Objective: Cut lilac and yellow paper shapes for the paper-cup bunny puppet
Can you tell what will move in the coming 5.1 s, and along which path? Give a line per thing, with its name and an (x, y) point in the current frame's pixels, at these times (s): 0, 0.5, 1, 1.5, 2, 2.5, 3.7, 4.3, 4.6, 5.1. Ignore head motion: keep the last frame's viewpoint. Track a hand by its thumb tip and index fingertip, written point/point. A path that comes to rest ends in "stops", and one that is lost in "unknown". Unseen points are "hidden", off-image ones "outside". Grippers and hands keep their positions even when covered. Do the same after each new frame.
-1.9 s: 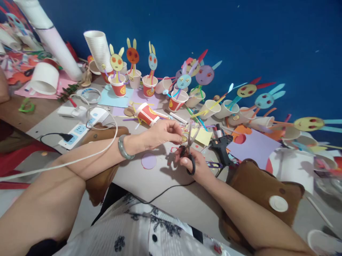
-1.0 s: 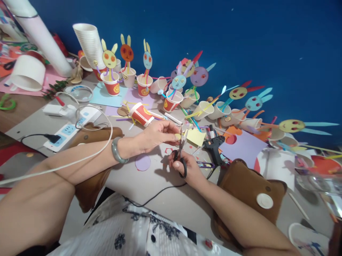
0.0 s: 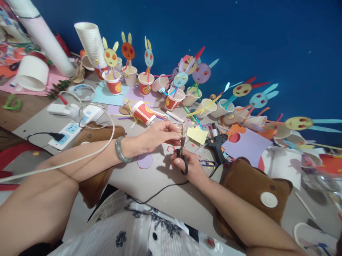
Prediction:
black-handled scissors: (182, 149) (181, 148) (181, 147) (181, 148) (191, 149) (192, 148) (195, 149) (207, 142) (216, 142) (214, 147)
small yellow paper disc: (181, 134) (180, 134) (179, 133) (180, 134) (155, 143) (135, 151) hidden hidden hidden hidden
yellow paper piece with drawn circle: hidden hidden hidden hidden hidden hidden hidden hidden (193, 141) (187, 146)
left hand: (181, 135)/(176, 134) (181, 135)/(175, 135) (180, 135)/(176, 135) (181, 136)/(176, 135) (151, 144)/(153, 148) (142, 137)/(144, 144) (166, 141)/(172, 144) (178, 145)/(188, 140) (177, 147)/(188, 148) (190, 154)/(180, 150)
right hand: (172, 157)/(171, 160) (171, 156)/(172, 160) (171, 155)/(173, 161) (171, 155)/(175, 164) (181, 151)/(180, 160) (181, 151)/(179, 158) (184, 151)/(181, 159) (195, 139)/(190, 147) (195, 138)/(197, 143) (187, 146)/(192, 146)

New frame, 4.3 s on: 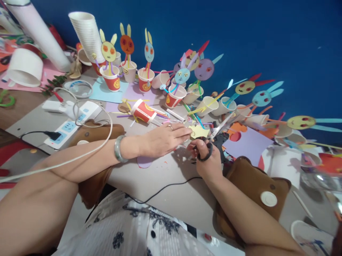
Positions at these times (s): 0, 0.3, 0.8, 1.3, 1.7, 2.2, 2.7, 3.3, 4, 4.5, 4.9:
black-handled scissors: (209, 142) (219, 142) (216, 147) (213, 148) (209, 147) (186, 149) stops
yellow paper piece with drawn circle: hidden (195, 141) (188, 146) (188, 146) (188, 143) (184, 134) stops
left hand: (179, 144)/(189, 139) (178, 147)/(189, 148) (192, 154)/(181, 150) (187, 146)/(184, 145) (190, 145)/(182, 146) (185, 136)/(177, 136) stops
right hand: (197, 138)/(192, 146) (197, 137)/(199, 142) (188, 146)/(193, 145) (186, 149)/(191, 149) (185, 150)/(187, 150) (177, 161)/(176, 157) (177, 161)/(176, 159) (177, 160)/(177, 159) (177, 160)/(179, 161) stops

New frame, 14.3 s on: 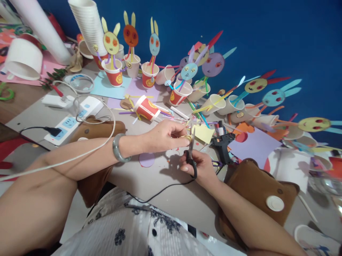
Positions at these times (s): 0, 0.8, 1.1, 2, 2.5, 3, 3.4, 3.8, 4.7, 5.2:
left hand: (187, 141)/(179, 143) (188, 142)/(180, 143) (188, 142)/(181, 143) (188, 140)/(180, 141) (189, 139)/(180, 139) (190, 138)/(179, 139) (190, 137)/(179, 139) (189, 136)/(179, 138) stops

